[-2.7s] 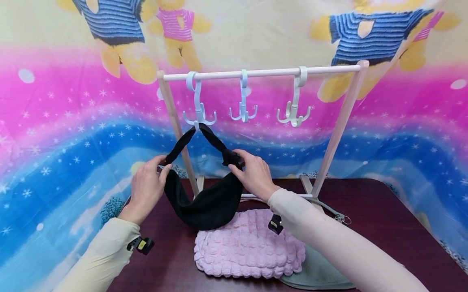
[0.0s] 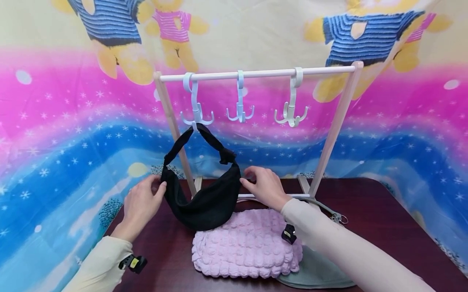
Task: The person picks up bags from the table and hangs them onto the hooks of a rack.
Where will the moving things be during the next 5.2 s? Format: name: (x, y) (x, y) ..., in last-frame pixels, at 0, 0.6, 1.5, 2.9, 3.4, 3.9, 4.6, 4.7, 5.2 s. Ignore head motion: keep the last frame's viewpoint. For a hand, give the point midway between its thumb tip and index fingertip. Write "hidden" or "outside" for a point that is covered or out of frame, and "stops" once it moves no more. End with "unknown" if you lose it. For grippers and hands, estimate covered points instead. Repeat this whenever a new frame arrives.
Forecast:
left hand: (166, 180) (164, 185) (161, 191) (165, 199) (168, 202) (174, 207) (187, 213) (189, 214) (198, 218)
right hand: (244, 177) (248, 181) (253, 186) (264, 196) (267, 199) (269, 205) (273, 210) stops

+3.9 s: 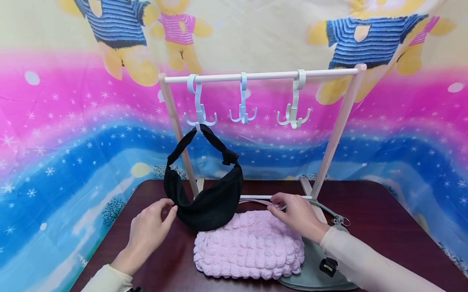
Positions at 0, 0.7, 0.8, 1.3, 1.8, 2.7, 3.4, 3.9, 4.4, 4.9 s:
left hand: (176, 207) (190, 213) (191, 214) (201, 219) (216, 221) (234, 224) (238, 224) (231, 215) (226, 205) (225, 199)
right hand: (271, 206) (275, 212) (275, 212) (275, 213) (277, 214) (279, 213) (277, 212) stops

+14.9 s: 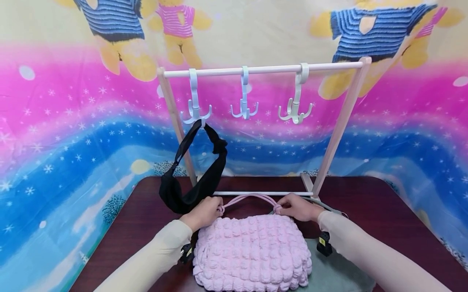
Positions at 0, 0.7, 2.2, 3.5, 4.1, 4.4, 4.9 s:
left hand: (223, 212) (224, 210) (225, 207) (225, 206) (223, 204) (222, 202) (222, 200)
right hand: (278, 213) (278, 210) (281, 209) (283, 207) (282, 204) stops

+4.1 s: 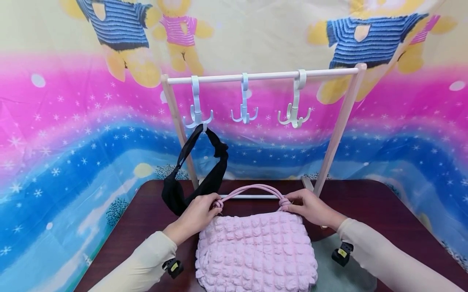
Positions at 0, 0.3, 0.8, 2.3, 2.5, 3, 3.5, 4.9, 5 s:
pink puffy handbag: (256, 252) (256, 252) (256, 251) (254, 244) (254, 243) (254, 239) (254, 236) (252, 226) (252, 225)
left hand: (224, 206) (223, 205) (223, 202) (219, 192) (218, 191) (218, 188) (218, 186) (218, 179) (218, 178)
right hand: (282, 206) (283, 205) (284, 203) (284, 194) (285, 193) (285, 190) (286, 188) (287, 180) (287, 180)

